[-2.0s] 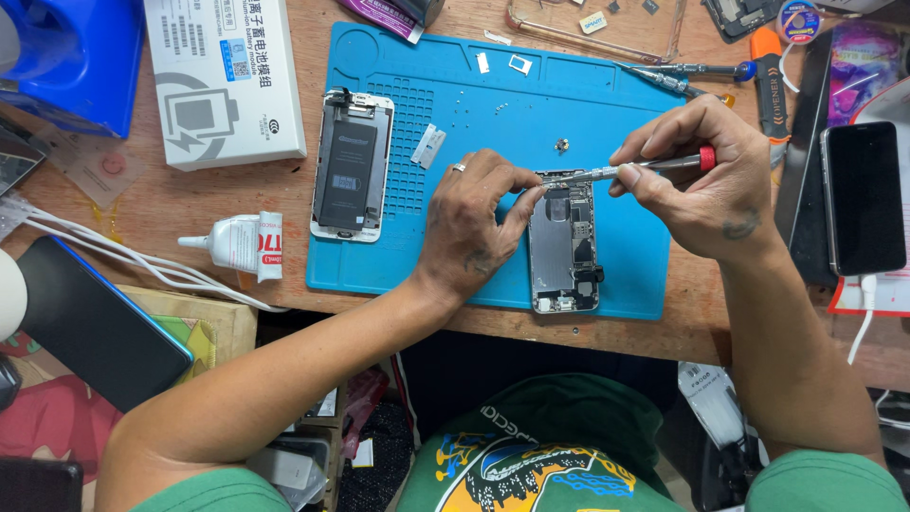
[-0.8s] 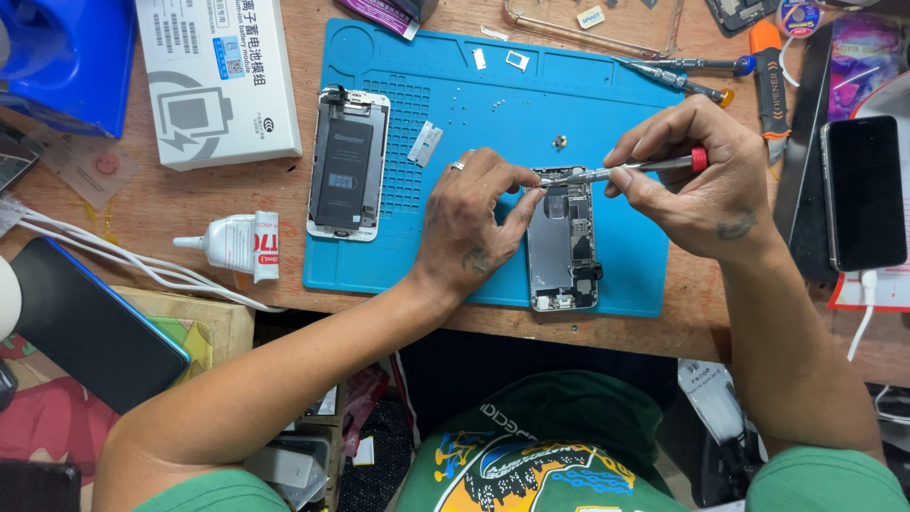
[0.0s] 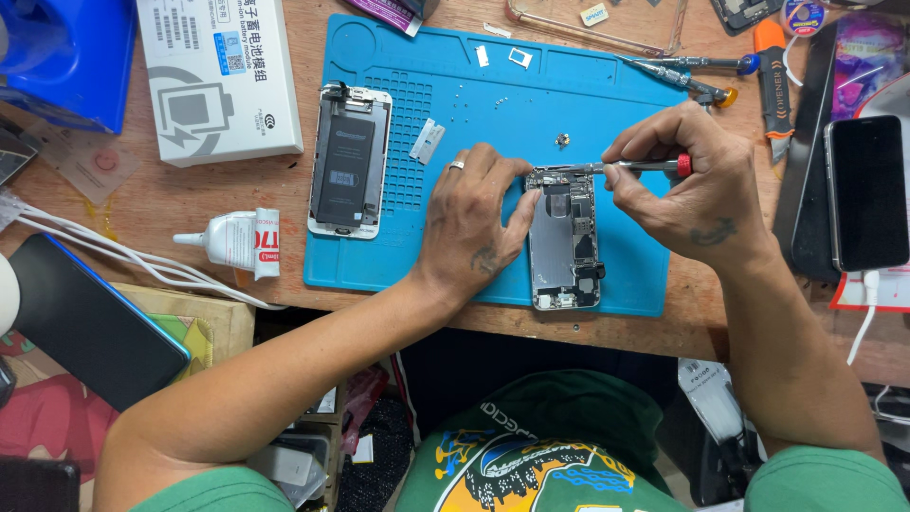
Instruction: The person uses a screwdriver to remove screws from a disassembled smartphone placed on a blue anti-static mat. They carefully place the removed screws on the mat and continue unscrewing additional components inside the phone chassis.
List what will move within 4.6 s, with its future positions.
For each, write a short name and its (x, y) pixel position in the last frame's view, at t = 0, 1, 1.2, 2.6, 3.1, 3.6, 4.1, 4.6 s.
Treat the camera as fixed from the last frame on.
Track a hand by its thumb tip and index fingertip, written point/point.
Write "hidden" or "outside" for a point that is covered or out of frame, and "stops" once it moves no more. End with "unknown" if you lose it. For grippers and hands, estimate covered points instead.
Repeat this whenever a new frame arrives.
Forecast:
red-capped precision screwdriver: (626, 166) (588, 142) hidden (622, 59) (525, 90) (514, 92) (554, 67) (577, 68)
left hand: (536, 199)/(525, 176) (523, 194)/(518, 187) stops
right hand: (611, 166)/(636, 151) (551, 147)/(567, 89) (545, 142)/(574, 93) (602, 60)/outside (519, 102)/(508, 86) (511, 98)/(511, 80) (547, 68)/(548, 66) (572, 68)/(563, 53)

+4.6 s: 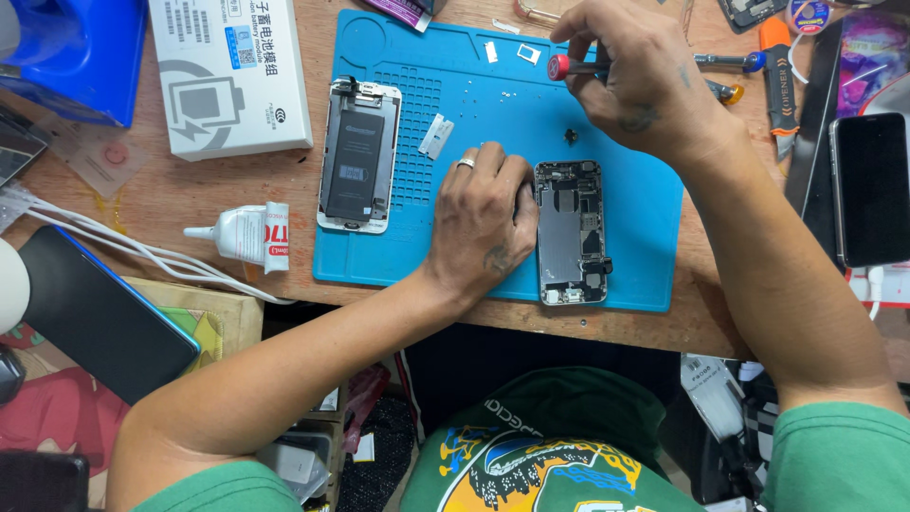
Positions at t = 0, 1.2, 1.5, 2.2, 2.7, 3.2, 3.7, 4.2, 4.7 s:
red-capped precision screwdriver: (583, 68) (517, 101) (555, 95) (573, 173) (587, 175) (591, 161) (603, 151) (607, 152) (686, 101)
left hand: (526, 187)/(520, 189) (523, 191)/(517, 188) (523, 192)/(520, 187) (528, 187)/(523, 186) (528, 186)/(522, 186) (529, 189)/(524, 183) (525, 200)/(547, 163) stops
right hand: (579, 68)/(570, 53) (522, 105)/(513, 88) (557, 105)/(547, 94) (573, 178)/(566, 156) (586, 175)/(561, 157) (582, 162)/(564, 147) (590, 153)/(575, 137) (593, 151)/(578, 137) (651, 90)/(655, 81)

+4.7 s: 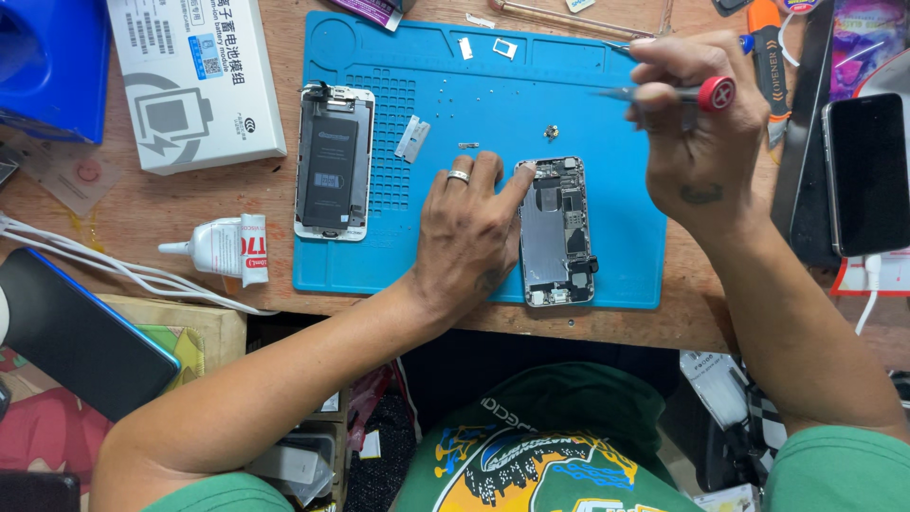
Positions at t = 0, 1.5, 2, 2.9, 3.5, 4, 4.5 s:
red-capped precision screwdriver: (665, 94) (572, 91) (630, 130) (610, 140) (575, 139) (571, 145) (581, 126)
right hand: (628, 85)/(633, 73) (555, 96)/(602, 76) (606, 129)/(654, 94) (584, 137)/(626, 107) (541, 152)/(558, 90) (543, 140)/(556, 95) (565, 130)/(584, 83)

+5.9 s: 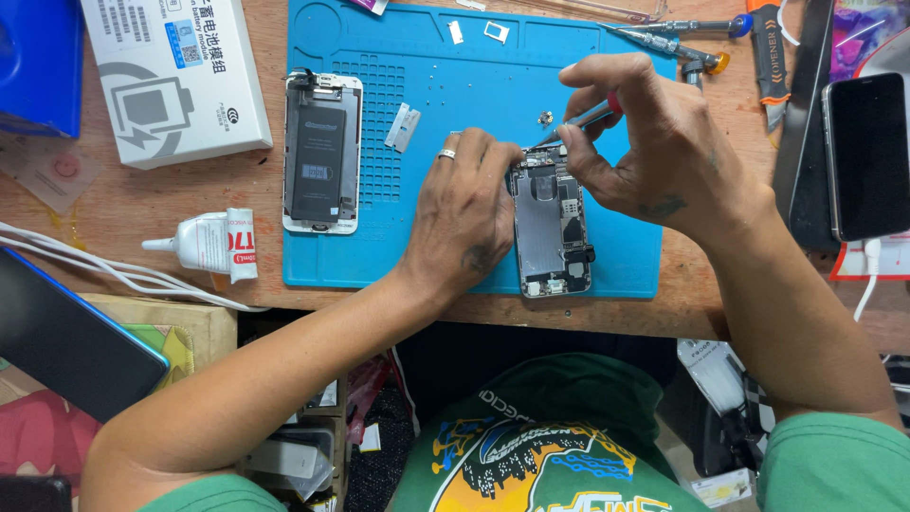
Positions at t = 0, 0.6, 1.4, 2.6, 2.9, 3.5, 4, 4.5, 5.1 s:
red-capped precision screwdriver: (583, 122) (583, 131) (585, 128) (580, 122) (597, 98) (575, 68) (604, 65) (603, 96) (607, 109)
left hand: (494, 189)/(515, 159) (499, 206)/(520, 149) (492, 180)/(498, 161) (496, 195)/(520, 155) (495, 193)/(519, 154) (487, 187)/(507, 150) (493, 168)/(498, 143) (517, 164)/(500, 153) (509, 178)/(504, 156)
right hand: (562, 127)/(582, 79) (565, 136)/(581, 87) (571, 137)/(593, 84) (554, 131)/(578, 67) (578, 104)/(620, 53) (562, 73)/(603, 31) (591, 68)/(640, 17) (590, 98)/(635, 40) (591, 112)/(626, 51)

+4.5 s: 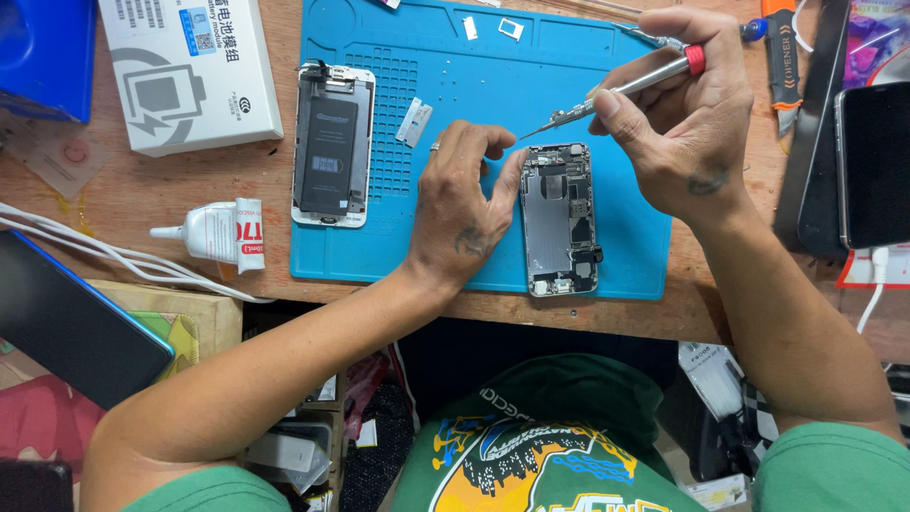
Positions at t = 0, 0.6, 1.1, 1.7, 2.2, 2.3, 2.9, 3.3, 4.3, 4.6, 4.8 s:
red-capped precision screwdriver: (616, 94) (620, 107) (618, 107) (621, 107) (622, 117) (624, 117) (625, 117) stops
left hand: (527, 160)/(510, 149) (519, 174)/(514, 152) (520, 174)/(515, 154) (520, 174)/(516, 151) (535, 173)/(524, 169) (534, 173)/(526, 171) (534, 173)/(526, 171) (534, 173)/(524, 172) stops
right hand: (602, 95)/(651, 38) (602, 110)/(642, 49) (601, 110)/(638, 55) (603, 114)/(643, 53) (602, 122)/(644, 61) stops

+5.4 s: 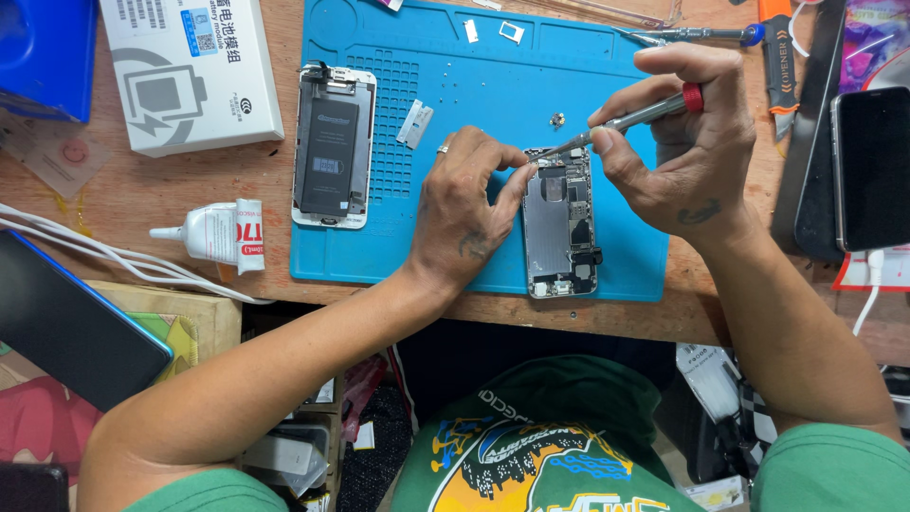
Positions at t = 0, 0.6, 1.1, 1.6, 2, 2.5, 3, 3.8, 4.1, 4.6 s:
red-capped precision screwdriver: (624, 124) (610, 125) (605, 126) (570, 123) (566, 123) (580, 119) (585, 131) (586, 133) (589, 131) (630, 84)
left hand: (531, 171)/(517, 174) (526, 176)/(516, 160) (524, 176)/(515, 162) (525, 175)/(515, 161) (526, 175)/(513, 158) (525, 175)/(515, 158) (525, 174)/(515, 157) (526, 175)/(516, 156) (524, 176)/(516, 154) (503, 171)/(508, 160)
right hand: (600, 124)/(652, 71) (591, 125)/(634, 78) (586, 126)/(623, 73) (552, 135)/(545, 70) (545, 126)/(546, 92) (548, 119)/(569, 98) (556, 140)/(584, 100) (564, 143)/(589, 103) (565, 141)/(593, 103) (609, 83)/(649, 50)

